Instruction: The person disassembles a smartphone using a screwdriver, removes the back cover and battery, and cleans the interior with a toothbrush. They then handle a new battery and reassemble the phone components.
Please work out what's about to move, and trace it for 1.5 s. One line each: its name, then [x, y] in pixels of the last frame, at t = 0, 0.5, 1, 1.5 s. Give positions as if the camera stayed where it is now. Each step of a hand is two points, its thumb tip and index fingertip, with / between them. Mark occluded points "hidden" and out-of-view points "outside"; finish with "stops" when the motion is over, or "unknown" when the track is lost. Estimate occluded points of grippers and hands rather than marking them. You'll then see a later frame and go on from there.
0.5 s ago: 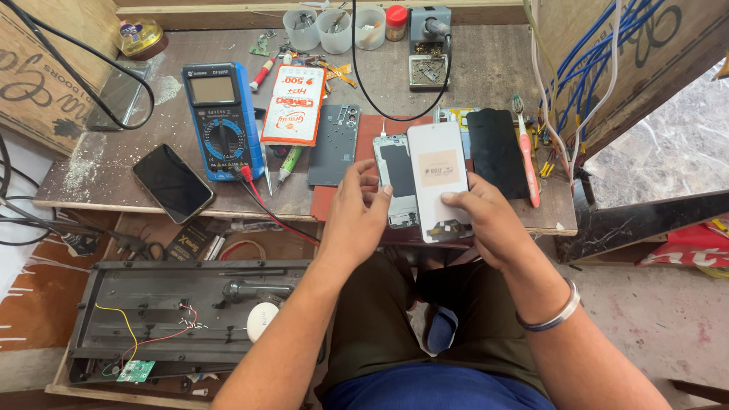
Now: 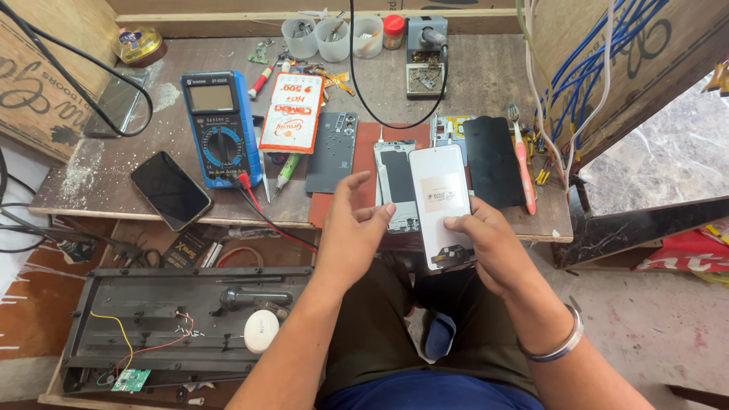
white phone display panel: [443, 206] [447, 203] [462, 195] [470, 186]
gray phone frame with black center: [398, 186] [405, 180] [389, 190] [374, 193]
left hand: [390, 208]/[369, 176] [399, 180]/[365, 141] [372, 194]/[368, 167] [348, 195]/[366, 177]
right hand: [452, 219]/[437, 203] [456, 216]/[443, 201] [477, 205]/[456, 183] [512, 183]/[446, 170]

